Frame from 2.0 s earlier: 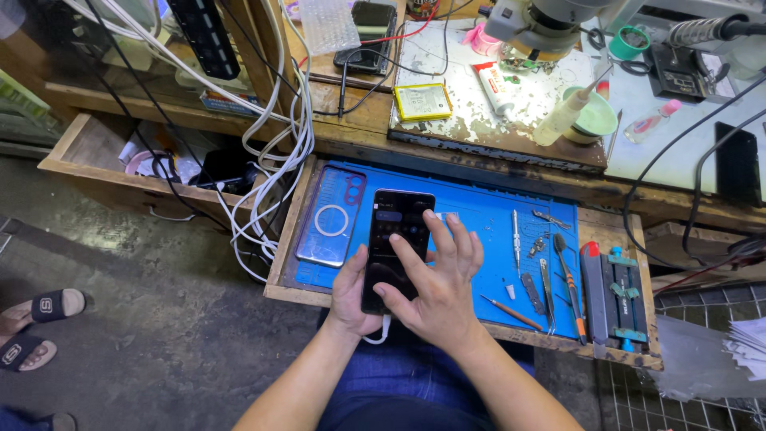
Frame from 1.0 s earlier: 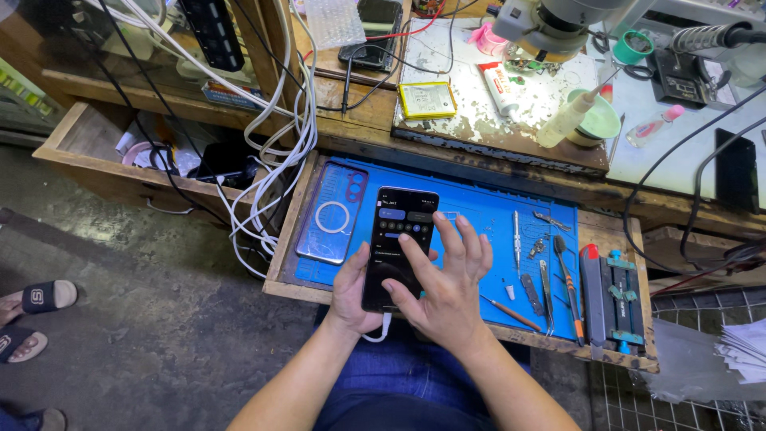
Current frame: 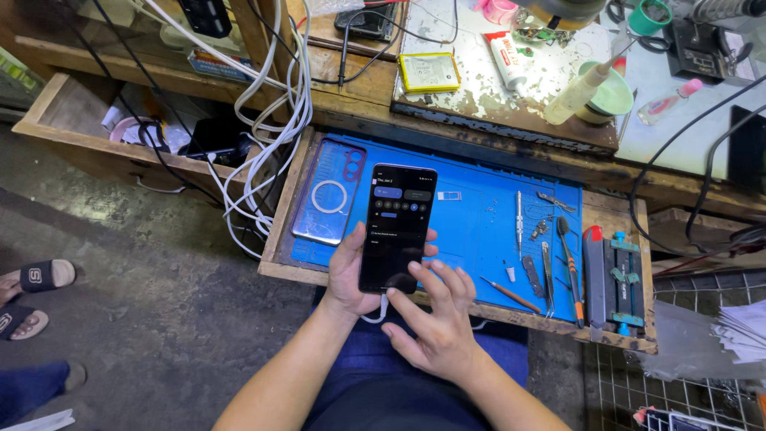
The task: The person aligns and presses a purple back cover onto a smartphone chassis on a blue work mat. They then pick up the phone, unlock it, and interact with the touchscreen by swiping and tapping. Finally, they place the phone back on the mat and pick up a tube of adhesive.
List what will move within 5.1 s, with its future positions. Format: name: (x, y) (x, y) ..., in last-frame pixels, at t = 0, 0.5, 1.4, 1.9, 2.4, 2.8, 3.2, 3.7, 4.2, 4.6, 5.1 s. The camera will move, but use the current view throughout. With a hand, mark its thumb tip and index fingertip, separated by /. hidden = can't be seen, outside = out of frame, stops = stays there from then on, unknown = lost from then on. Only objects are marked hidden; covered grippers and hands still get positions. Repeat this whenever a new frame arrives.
left hand: (355, 221)/(415, 216) (354, 219)/(415, 213) (357, 222)/(395, 207) (357, 225)/(410, 217) (356, 229)/(409, 217) (358, 229)/(400, 219) (355, 228)/(406, 220) (357, 224)/(407, 216) (358, 224)/(409, 215) stops
right hand: (385, 329)/(391, 294) (389, 325)/(399, 291) (361, 292)/(372, 246) (405, 262)/(428, 217) (401, 251)/(424, 205) (393, 244)/(414, 193) (397, 266)/(414, 226) (381, 267)/(397, 222) (389, 261)/(404, 219) (394, 297)/(409, 257) (390, 309)/(398, 280)

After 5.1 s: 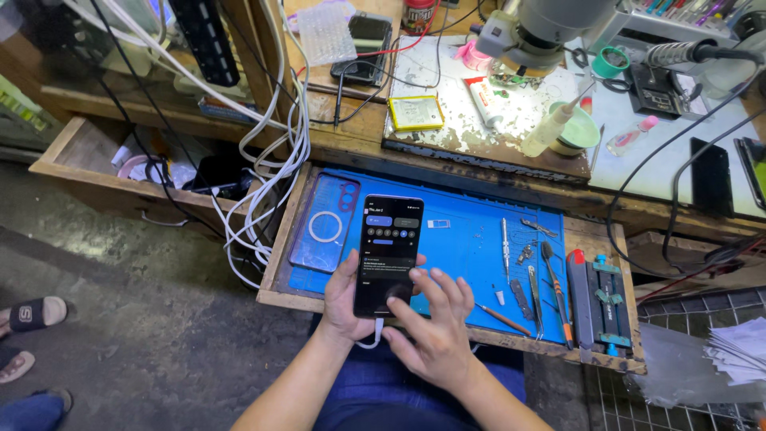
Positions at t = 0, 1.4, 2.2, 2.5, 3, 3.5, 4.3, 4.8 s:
right hand: (385, 332)/(392, 302) (370, 315)/(378, 275) (399, 293)/(414, 252) (386, 332)/(396, 294) (394, 306)/(406, 271) (386, 333)/(389, 310) (403, 335)/(409, 310) (367, 337)/(369, 301)

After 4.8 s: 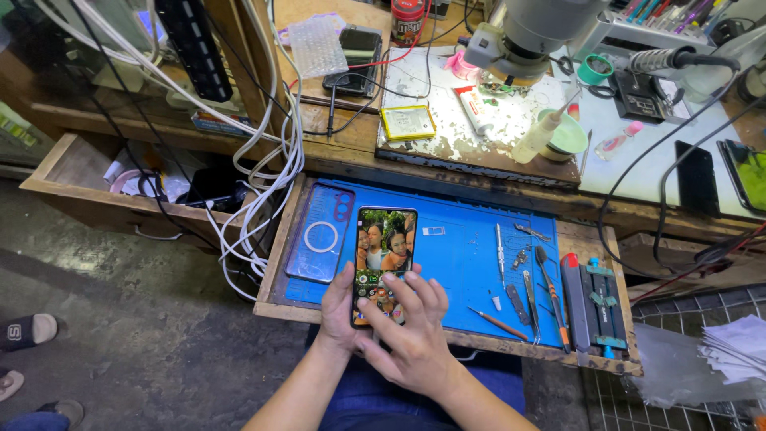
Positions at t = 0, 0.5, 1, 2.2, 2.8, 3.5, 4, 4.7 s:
right hand: (361, 341)/(363, 304) (355, 332)/(359, 295) (386, 312)/(398, 282) (397, 293)/(414, 264) (394, 309)/(407, 280) (375, 315)/(388, 281) (387, 307)/(400, 276) (381, 266)/(400, 217)

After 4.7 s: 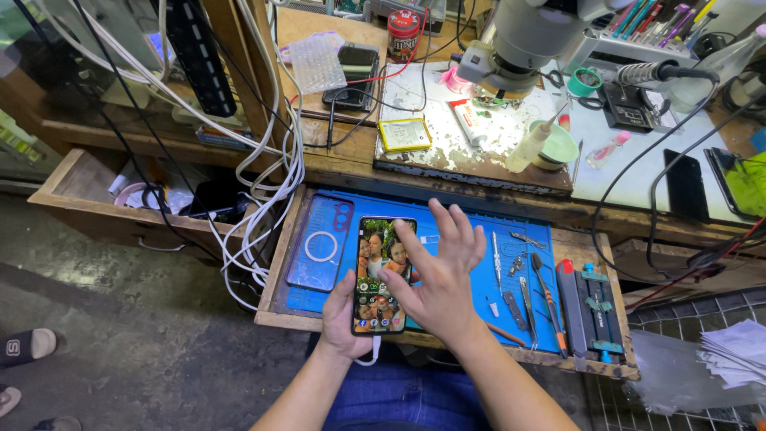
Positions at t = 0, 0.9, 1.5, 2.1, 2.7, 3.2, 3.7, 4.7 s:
black smartphone with white charging cable: (384, 275) (381, 269) (382, 266) (380, 268) (377, 264) (365, 260) (365, 262) (381, 271)
left hand: (349, 270)/(388, 256) (343, 264)/(398, 258) (344, 262)/(397, 255) (343, 264)/(396, 255) (340, 261)/(392, 248) (333, 262)/(375, 239) (334, 264)/(375, 241) (344, 262)/(394, 252)
right hand: (381, 273)/(398, 226) (384, 359)/(385, 333) (383, 328)/(386, 301) (383, 345)/(386, 316) (397, 348)/(401, 326) (376, 341)/(396, 295) (368, 357)/(382, 305) (360, 356)/(361, 316)

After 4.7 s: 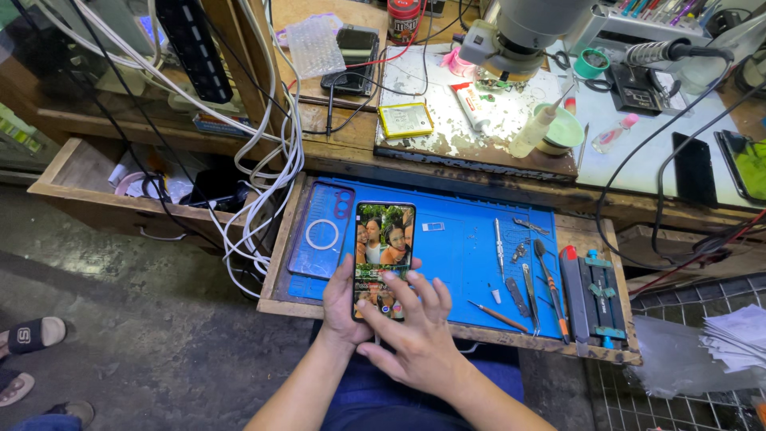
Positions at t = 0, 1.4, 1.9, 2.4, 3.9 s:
black smartphone with white charging cable: (383, 262) (383, 263) (386, 261) (397, 239) (396, 232)
left hand: (344, 253)/(396, 242) (343, 255)/(399, 245) (349, 252)/(406, 246) (354, 230)/(419, 227) (357, 225)/(413, 221)
right hand: (361, 348)/(362, 307) (387, 324)/(400, 294) (398, 333)/(418, 297) (407, 314)/(424, 282) (395, 302)/(417, 269)

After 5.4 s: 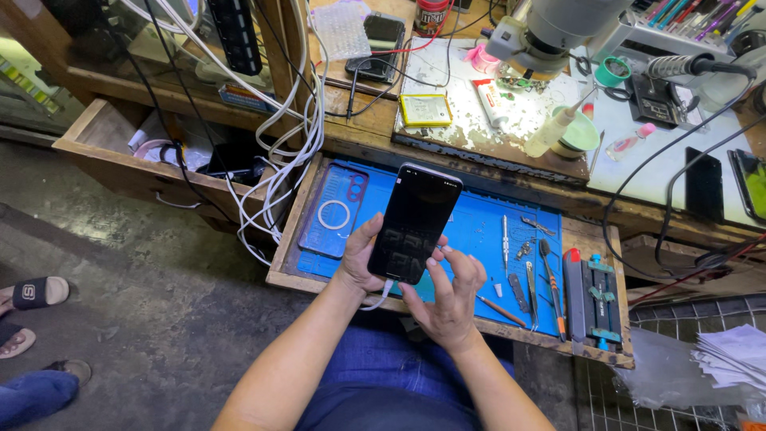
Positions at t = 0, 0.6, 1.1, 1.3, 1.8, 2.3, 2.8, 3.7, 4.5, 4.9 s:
black smartphone with white charging cable: (413, 224) (413, 222) (413, 222) (413, 221) (414, 224) (412, 225) (411, 223) (404, 219) (397, 214) (406, 218)
left hand: (375, 213)/(433, 217) (376, 211)/(432, 215) (374, 211)/(431, 216) (375, 212)/(432, 215) (375, 212)/(434, 215) (374, 211)/(432, 216) (373, 212)/(433, 215) (363, 208)/(424, 212) (363, 199)/(424, 207) (371, 200)/(431, 214)
right hand: (402, 284)/(430, 261) (402, 283)/(430, 259) (402, 283)/(429, 260) (399, 283)/(416, 273) (391, 304)/(403, 282) (396, 306)/(407, 282) (397, 302)/(410, 279) (399, 294)/(417, 274) (410, 286)/(439, 233) (406, 285)/(436, 230)

